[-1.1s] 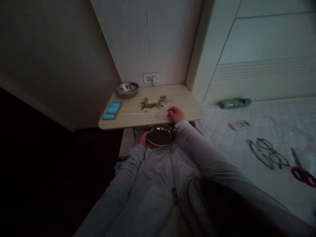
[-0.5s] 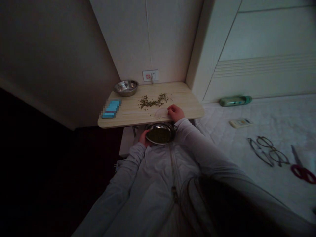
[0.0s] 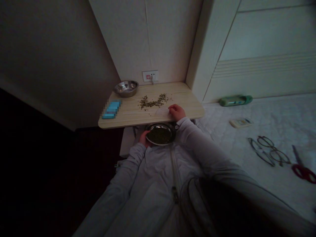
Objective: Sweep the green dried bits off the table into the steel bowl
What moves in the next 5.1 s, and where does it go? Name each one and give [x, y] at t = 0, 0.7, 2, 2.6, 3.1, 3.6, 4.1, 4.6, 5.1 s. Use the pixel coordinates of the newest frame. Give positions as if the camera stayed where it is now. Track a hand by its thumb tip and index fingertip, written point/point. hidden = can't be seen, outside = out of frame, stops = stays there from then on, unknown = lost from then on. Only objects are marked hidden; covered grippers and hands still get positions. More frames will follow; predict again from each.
steel bowl filled with green bits: [160, 134] [159, 135] [157, 135] [153, 134] stops
clear plastic scraper: [163, 111] [164, 111] [157, 110] [156, 110] [154, 112] [150, 116] [153, 111] [151, 114] [154, 113]
left hand: [150, 132]/[153, 130] [150, 132]/[153, 130] [148, 132]/[151, 131] [143, 133]/[146, 130] stops
right hand: [170, 109]/[168, 109] [170, 109]/[168, 109] [163, 107]/[161, 107] [162, 109]/[161, 109] [162, 110]/[160, 109] [157, 113]/[154, 112] [159, 109]/[157, 109] [158, 110]/[156, 111] [161, 111]/[160, 111]

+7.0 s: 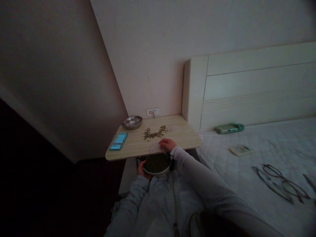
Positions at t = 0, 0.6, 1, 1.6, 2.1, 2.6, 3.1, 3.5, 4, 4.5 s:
steel bowl filled with green bits: [157, 163] [155, 165] [155, 164] [154, 165] [154, 165] [154, 164] [154, 164] [157, 165] [155, 164] [166, 164]
clear plastic scraper: [155, 147] [153, 145] [158, 143] [172, 135] [169, 132] [166, 136] [163, 140] [158, 146] [154, 135] [170, 135]
left hand: [147, 161]/[150, 159] [146, 162]/[149, 158] [145, 163]/[148, 158] [144, 164]/[147, 161] [144, 164]/[146, 161] [144, 164]/[146, 161] [144, 164]/[147, 160] [147, 163]/[150, 160] [144, 164]/[147, 160] [156, 160]/[159, 159]
right hand: [161, 144]/[159, 145] [158, 146]/[158, 144] [163, 145]/[163, 143] [178, 137]/[179, 137] [173, 134]/[173, 133] [170, 136]/[170, 135] [167, 140]/[166, 139] [164, 146]/[163, 145] [159, 137]/[158, 136] [175, 136]/[175, 135]

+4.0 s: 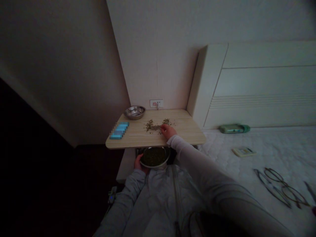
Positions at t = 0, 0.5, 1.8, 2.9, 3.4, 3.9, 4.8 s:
steel bowl filled with green bits: [155, 157] [166, 158] [161, 159] stops
clear plastic scraper: [156, 128] [173, 129] [166, 134] [172, 139] [167, 140] [159, 136] [161, 137]
left hand: [144, 155]/[147, 152] [156, 153]/[160, 152] [151, 155]/[154, 153] stops
right hand: [162, 130]/[160, 128] [178, 130]/[179, 129] [173, 134]/[173, 133] [180, 140]/[180, 137] [174, 141]/[174, 138] [167, 136]/[165, 133] [167, 136]/[166, 134]

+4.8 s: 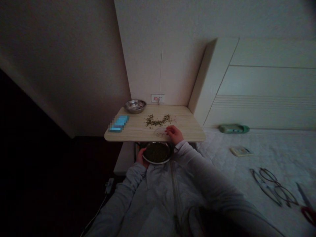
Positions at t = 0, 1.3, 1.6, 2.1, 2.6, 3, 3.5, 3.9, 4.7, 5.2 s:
clear plastic scraper: [160, 132] [167, 130] [165, 130] [163, 133] [166, 132] [166, 133] [171, 132] [170, 134] [169, 135] [167, 135]
right hand: [167, 132]/[167, 129] [174, 129]/[174, 128] [172, 131]/[172, 129] [170, 132]/[170, 131] [173, 131]/[173, 129] [174, 131]/[172, 131] [179, 133]/[178, 132] [178, 134]/[175, 133] [177, 135]/[173, 134] [176, 136]/[172, 134]

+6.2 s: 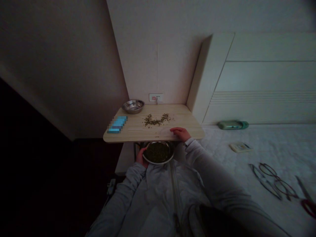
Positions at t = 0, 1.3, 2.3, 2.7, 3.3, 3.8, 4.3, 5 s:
clear plastic scraper: [166, 133] [161, 134] stops
right hand: [174, 132]/[170, 131] [169, 133]/[165, 132] stops

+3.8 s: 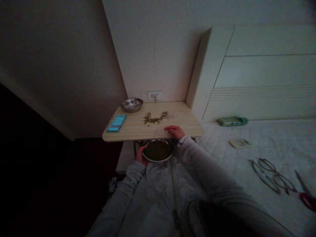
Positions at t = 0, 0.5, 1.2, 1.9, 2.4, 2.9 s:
clear plastic scraper: [160, 133] [159, 134] [160, 134] [160, 131] [182, 147] [180, 146]
right hand: [168, 130]/[165, 130] [168, 132]/[164, 131] [168, 131]/[165, 131] [168, 130]/[165, 128] [185, 149]/[186, 147] [180, 148]/[177, 153]

